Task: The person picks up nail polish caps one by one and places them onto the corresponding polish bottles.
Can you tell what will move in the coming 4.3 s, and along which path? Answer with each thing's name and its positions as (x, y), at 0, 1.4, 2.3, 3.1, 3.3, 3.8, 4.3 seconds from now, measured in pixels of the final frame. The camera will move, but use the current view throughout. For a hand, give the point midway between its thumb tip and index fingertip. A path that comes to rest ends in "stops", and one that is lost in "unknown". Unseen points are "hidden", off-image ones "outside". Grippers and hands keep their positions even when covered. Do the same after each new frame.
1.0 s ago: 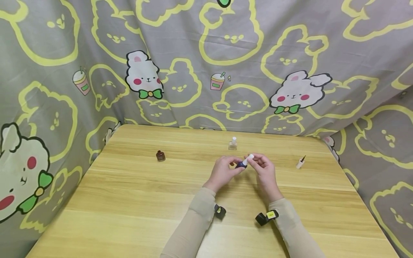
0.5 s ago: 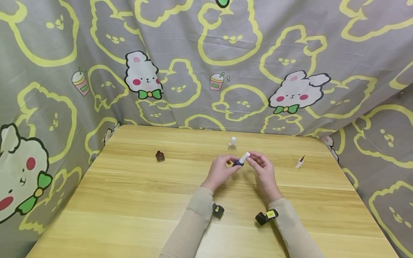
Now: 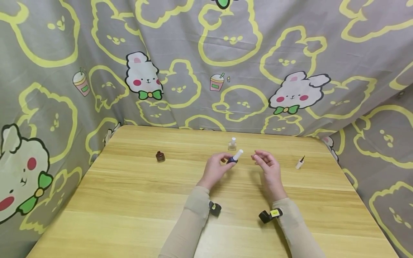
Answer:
dark blue nail polish bottle with white cap: (235, 158) (221, 152) (220, 146) (220, 142) stops
left hand: (235, 161) (222, 154) (221, 149) (220, 144) stops
right hand: (256, 155) (299, 149) (325, 152) (325, 159) (320, 160) (310, 161) (305, 162)

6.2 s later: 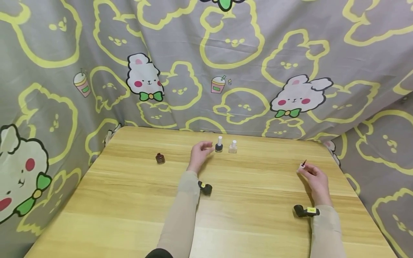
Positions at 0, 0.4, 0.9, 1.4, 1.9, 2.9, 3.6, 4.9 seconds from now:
white nail polish cap with brush: (301, 168) (301, 168) (302, 168) (302, 168) (302, 168) (304, 165) (300, 160) (292, 156)
left hand: (213, 146) (210, 150) (203, 154) (188, 155) (169, 155) (156, 157) (160, 156) (168, 157)
right hand: (301, 167) (301, 167) (302, 167) (303, 167) (303, 167) (307, 164) (303, 160) (292, 157)

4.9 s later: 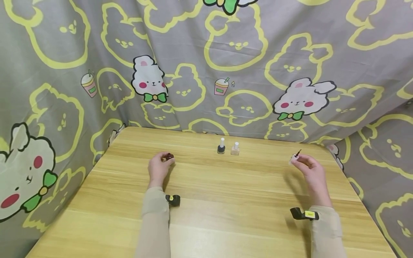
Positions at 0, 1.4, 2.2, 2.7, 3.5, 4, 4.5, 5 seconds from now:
dark red nail polish bottle: (168, 158) (193, 158) (206, 160) (215, 163) (226, 170) (229, 172) (230, 173) (233, 175)
white nail polish cap with brush: (294, 158) (273, 160) (264, 162) (259, 165) (255, 170) (254, 171) stops
left hand: (171, 157) (197, 158) (210, 161) (219, 165) (230, 172) (233, 174) (235, 176) (237, 178)
right hand: (294, 159) (273, 161) (265, 163) (259, 164) (252, 170) (251, 172) stops

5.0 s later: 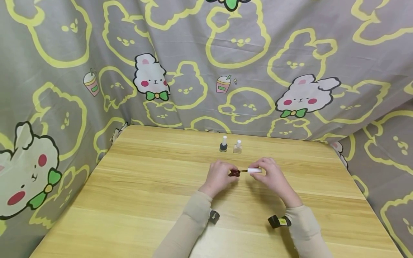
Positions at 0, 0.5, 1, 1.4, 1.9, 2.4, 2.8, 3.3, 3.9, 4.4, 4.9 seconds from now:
left hand: (240, 176) (241, 178) (242, 178) (244, 180) (245, 181) (245, 181) (246, 181) (246, 181) (246, 182) (245, 178) (245, 177)

